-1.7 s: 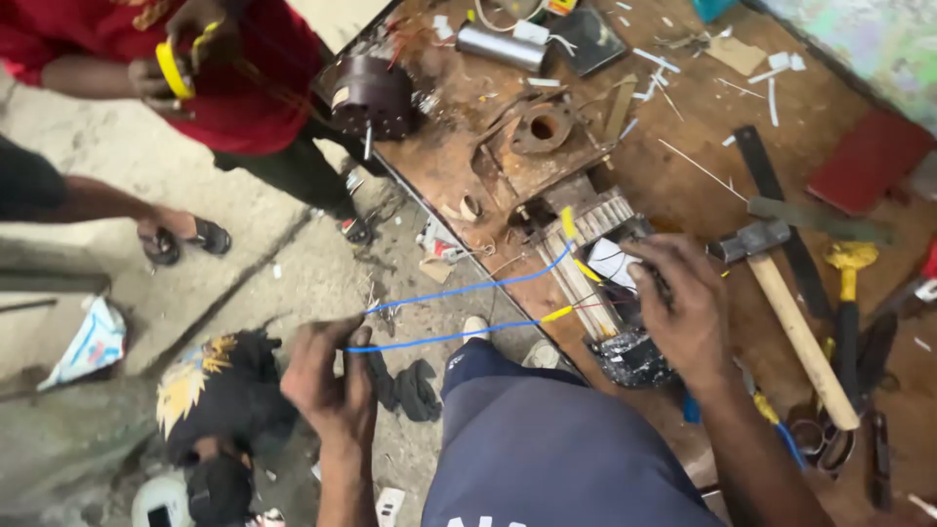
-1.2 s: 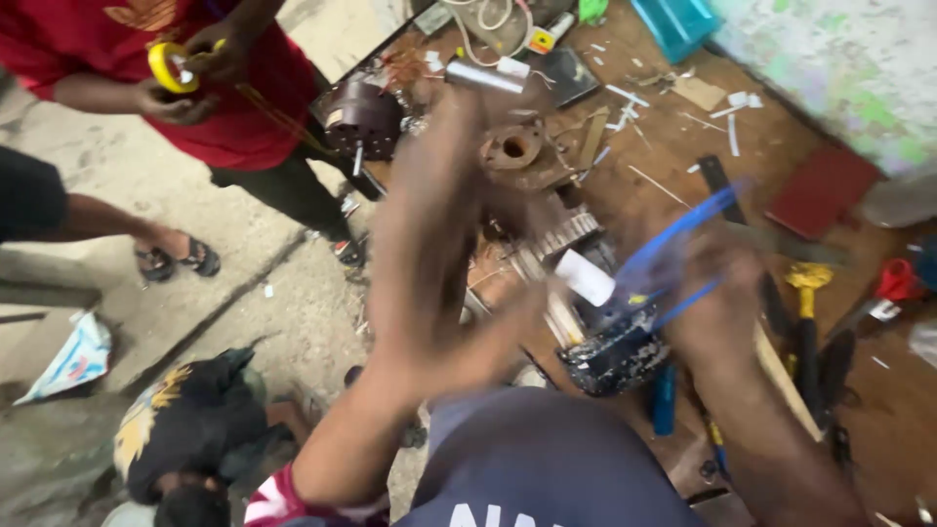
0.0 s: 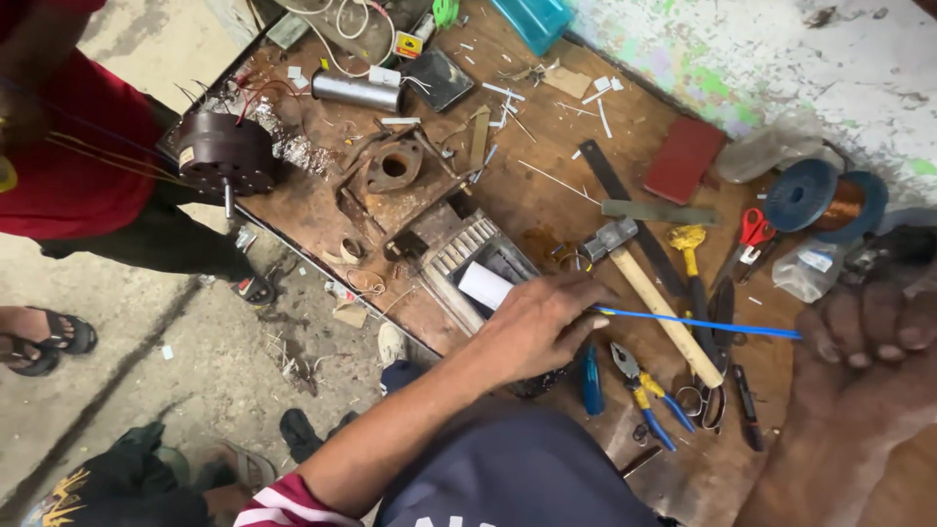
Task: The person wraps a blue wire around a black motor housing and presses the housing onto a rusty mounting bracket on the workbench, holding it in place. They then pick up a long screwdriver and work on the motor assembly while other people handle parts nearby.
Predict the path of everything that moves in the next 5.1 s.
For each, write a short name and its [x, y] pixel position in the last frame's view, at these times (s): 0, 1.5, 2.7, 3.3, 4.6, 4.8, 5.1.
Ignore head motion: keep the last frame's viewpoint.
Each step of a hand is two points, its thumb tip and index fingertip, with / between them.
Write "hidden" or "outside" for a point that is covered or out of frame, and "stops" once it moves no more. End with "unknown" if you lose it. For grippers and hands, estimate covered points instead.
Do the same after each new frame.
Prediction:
blue wire leads: [700, 324] [611, 365] [603, 346] [561, 345] [563, 323] [559, 315] [566, 309]
left hand: [596, 327]/[606, 302] [564, 364]/[579, 345] [574, 359]/[576, 343] [563, 331]/[564, 315] [552, 334]/[546, 328] [546, 323]/[541, 318] [549, 319]/[538, 322]
right hand: [933, 324]/[900, 366] [606, 347]/[590, 340] [631, 358]/[628, 338] [591, 368]/[576, 355] [579, 315]/[564, 306] [571, 326]/[576, 299] [563, 345]/[571, 323]

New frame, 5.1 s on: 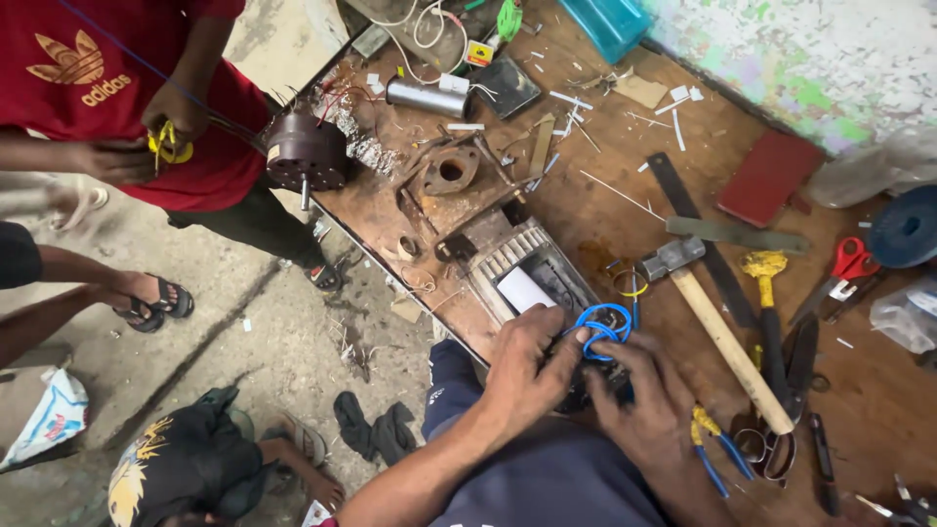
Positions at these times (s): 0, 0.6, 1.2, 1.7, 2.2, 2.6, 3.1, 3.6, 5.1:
blue wire leads: [602, 328] [675, 333] [668, 316] [656, 302] [653, 307] [664, 309] [690, 304] [686, 308] [582, 353]
left hand: [582, 336]/[570, 337] [596, 357]/[645, 315] [644, 357]/[613, 320] [631, 347]/[629, 320] [629, 357]/[613, 330] [633, 376]/[605, 345] [627, 358]/[621, 342] [607, 360]/[604, 342] [558, 391]/[543, 388]
right hand: [595, 365]/[605, 343] [736, 324]/[710, 339] [786, 279]/[765, 279] [767, 266]/[750, 264] [771, 264]/[751, 275] [794, 253]/[776, 263] [836, 250]/[814, 250] [826, 258]/[819, 268] [590, 346]/[620, 329]

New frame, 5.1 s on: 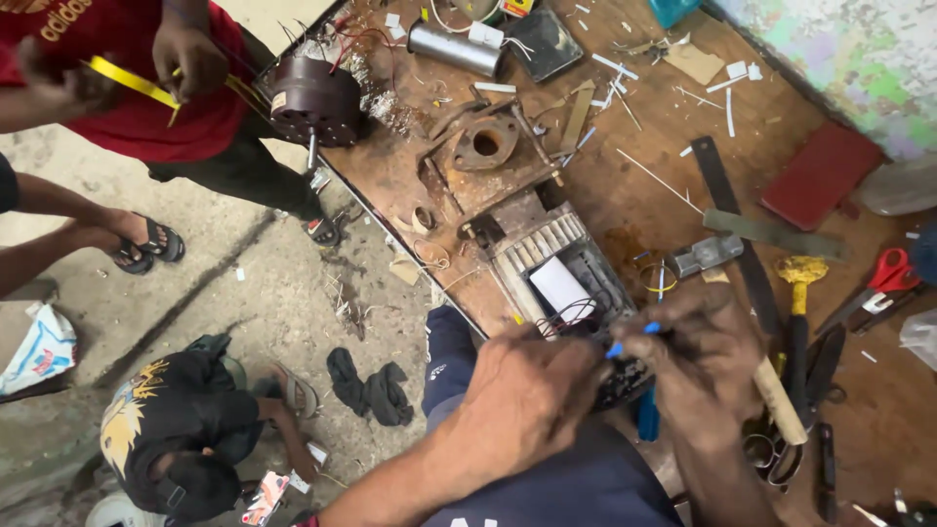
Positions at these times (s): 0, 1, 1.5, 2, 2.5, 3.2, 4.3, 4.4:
blue wire leads: [627, 343] [582, 257] [581, 275] [593, 267] [592, 261] [597, 251] [646, 256] [648, 256]
left hand: [597, 383]/[582, 378] [561, 274]/[550, 267] [578, 286]/[580, 265] [579, 282]/[582, 261] [573, 281]/[573, 257] [561, 228]/[567, 216] [583, 326]/[634, 280] [584, 333]/[622, 286]
right hand: [633, 334]/[670, 319] [616, 318]/[617, 298] [608, 280]/[605, 265] [608, 269]/[607, 251] [620, 278]/[623, 266] [637, 240]/[632, 243] [688, 246]/[694, 246] [705, 247]/[708, 245]

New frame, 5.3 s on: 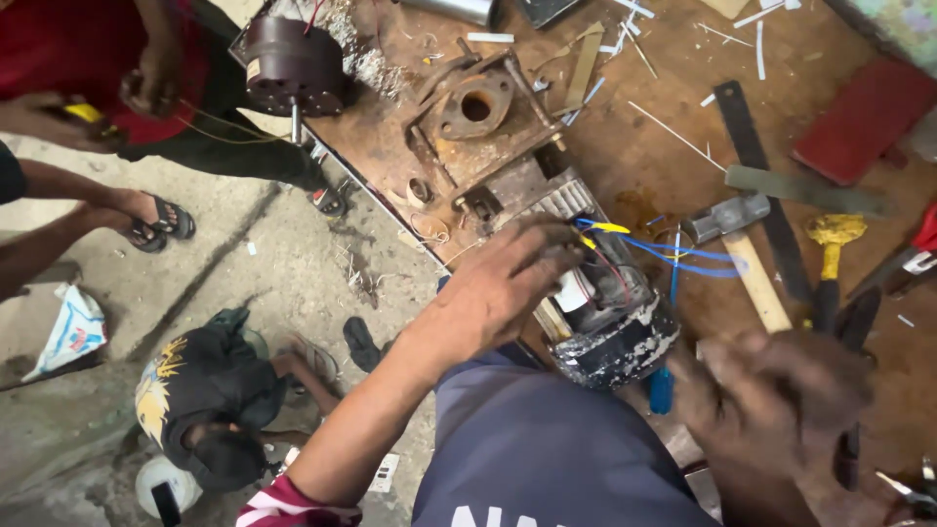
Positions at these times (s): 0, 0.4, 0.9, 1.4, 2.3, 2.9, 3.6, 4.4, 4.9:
black paint-speckled housing cover: [546, 7] [546, 7] [546, 7] [546, 7] [546, 7] [546, 7] [566, 13] outside [517, 16]
left hand: [557, 288]/[583, 255] [573, 304]/[585, 261] [584, 316]/[581, 271] [591, 310]/[587, 281] [572, 305]/[583, 276] [561, 301]/[601, 264] [560, 32]/[579, 3] outside [437, 2]/outside
right hand: [677, 336]/[715, 316] [631, 292]/[622, 271] [608, 274]/[612, 254] [629, 309]/[615, 285] [608, 319]/[610, 280] [578, 344]/[617, 296] [639, 358]/[664, 352] [657, 391]/[679, 384] [635, 312]/[684, 294]

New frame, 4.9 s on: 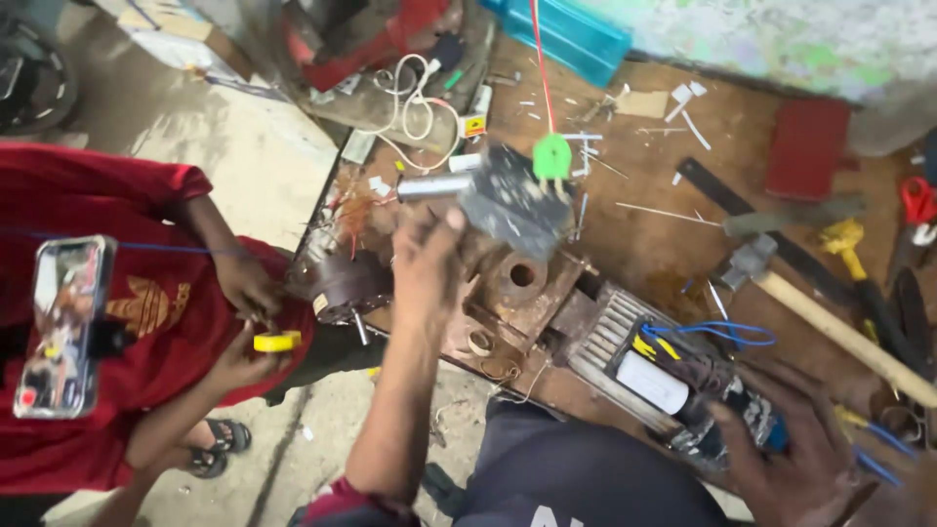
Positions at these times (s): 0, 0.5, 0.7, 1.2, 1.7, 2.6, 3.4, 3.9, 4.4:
blue wire leads: [710, 328] [710, 328] [710, 328] [710, 328] [710, 328] [651, 340] [664, 351] [663, 347] [664, 343]
black paint-speckled housing cover: [515, 202] [626, 352] [669, 400] [676, 376] [676, 379] [569, 372] [563, 372] [559, 367] [572, 366]
left hand: [457, 217]/[465, 202] [561, 367]/[563, 368] [604, 423]/[620, 417] [610, 387]/[609, 376] [621, 395]/[621, 342] [522, 383]/[522, 346] [508, 374]/[514, 345] [512, 372]/[511, 343] [523, 381]/[520, 344]
right hand: [717, 397]/[752, 369] [634, 413]/[669, 342] [661, 457]/[693, 394] [667, 433]/[701, 375] [670, 428]/[696, 352] [642, 334]/[666, 328] [651, 331]/[669, 330] [662, 330]/[661, 318] [638, 336]/[656, 320]

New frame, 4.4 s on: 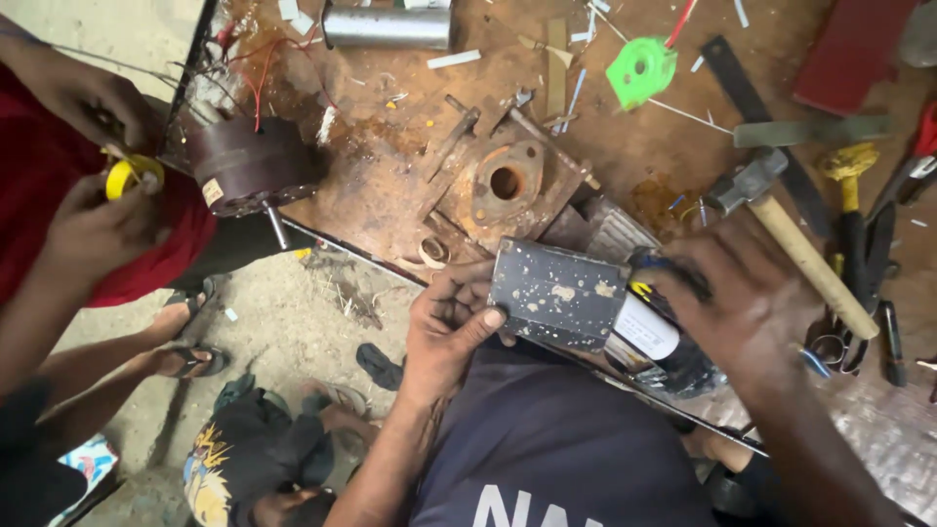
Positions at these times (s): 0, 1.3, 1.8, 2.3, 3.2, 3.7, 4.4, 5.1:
blue wire leads: [659, 265] [724, 265] [724, 265] [724, 265] [724, 265] [724, 265] [663, 278] [666, 267]
black paint-speckled housing cover: [558, 294] [590, 290] [621, 308] [634, 326] [694, 320] [683, 320] [601, 341] [605, 351]
left hand: [500, 311]/[496, 263] [527, 330]/[537, 291] [546, 338]/[545, 315] [552, 322]/[562, 294] [652, 289]/[664, 253] [652, 292]/[659, 253] [561, 317]/[569, 286] [575, 331]/[584, 297]
right hand: [646, 266]/[674, 251] [657, 323]/[679, 271] [681, 337]/[703, 294] [682, 381]/[723, 338] [661, 370]/[766, 306] [652, 370]/[731, 287] [653, 255]/[670, 247] [690, 268]/[696, 248]

